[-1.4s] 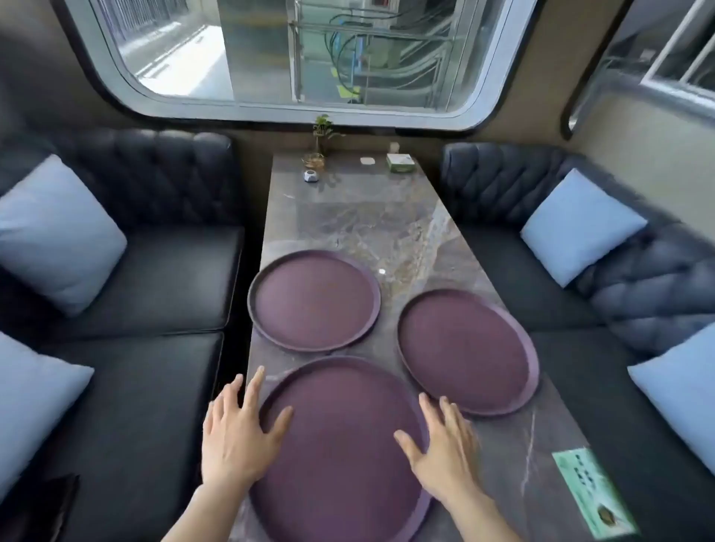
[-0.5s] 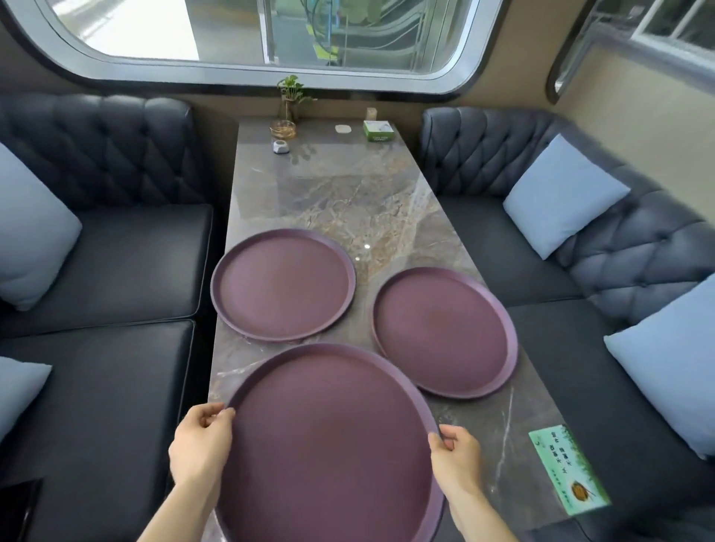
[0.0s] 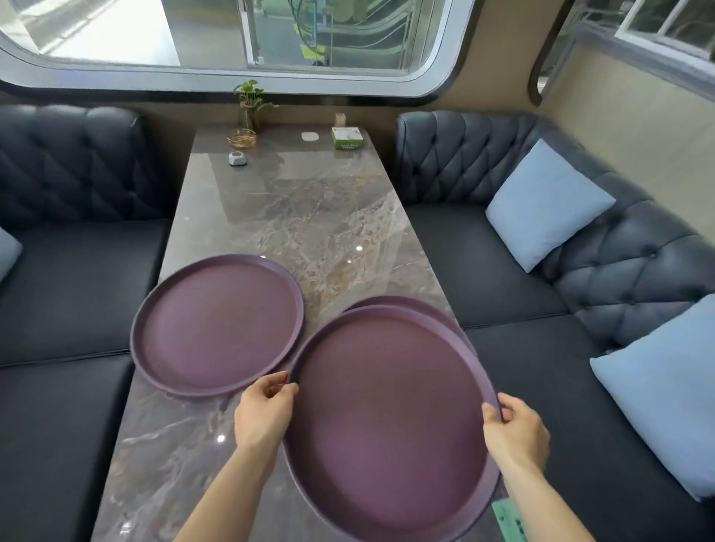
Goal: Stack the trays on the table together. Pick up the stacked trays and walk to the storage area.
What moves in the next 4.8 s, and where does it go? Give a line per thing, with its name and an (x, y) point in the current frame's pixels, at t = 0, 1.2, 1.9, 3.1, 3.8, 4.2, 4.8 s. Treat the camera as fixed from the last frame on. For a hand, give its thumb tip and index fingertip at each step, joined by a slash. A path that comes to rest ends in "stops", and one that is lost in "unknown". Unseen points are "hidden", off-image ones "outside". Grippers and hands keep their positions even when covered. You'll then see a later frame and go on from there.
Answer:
round purple tray: (391, 422) (397, 372) (383, 353) hidden hidden hidden hidden
round purple tray: (218, 325) (218, 325) (217, 327) (403, 377) stops
left hand: (294, 387)/(291, 376) (292, 375)/(293, 366) (152, 362)/(126, 365) (341, 396)/(331, 381) (339, 397)/(326, 385) (340, 396)/(321, 384) (338, 366)/(319, 364)
right hand: (488, 407)/(499, 397) (444, 358)/(458, 344) (275, 316)/(307, 314) (477, 399)/(483, 385) (480, 392)/(488, 371) (480, 394)/(487, 372) (469, 359)/(481, 364)

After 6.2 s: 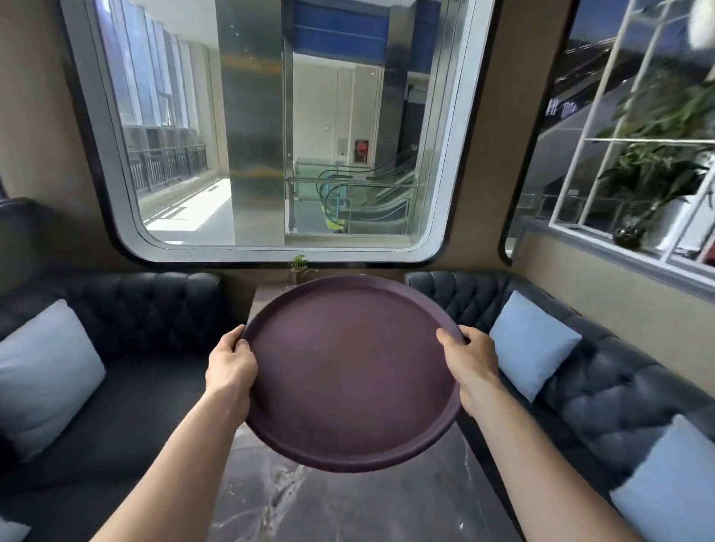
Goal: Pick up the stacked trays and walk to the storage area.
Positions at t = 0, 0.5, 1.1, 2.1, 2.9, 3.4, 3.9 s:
round purple tray: (352, 372) (683, 479) hidden hidden hidden hidden hidden
left hand: (239, 340)/(243, 324) (523, 369)/(522, 349) unknown
right hand: (442, 329)/(454, 325) outside unknown

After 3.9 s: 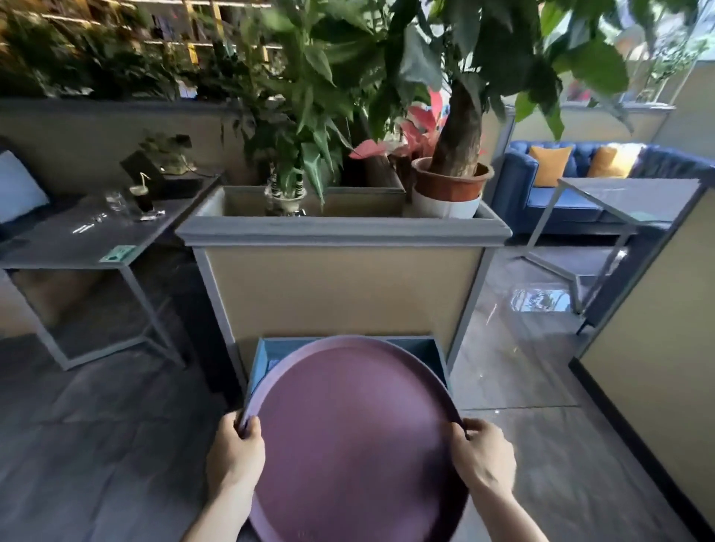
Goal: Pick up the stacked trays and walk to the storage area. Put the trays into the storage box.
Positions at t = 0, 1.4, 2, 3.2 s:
round purple tray: (354, 447) (363, 416) stops
left hand: (251, 420)/(249, 420) (296, 412)/(293, 417) (298, 415)/(291, 418) (300, 413)/(286, 405)
right hand: (453, 428)/(455, 428) (440, 405)/(431, 404) stops

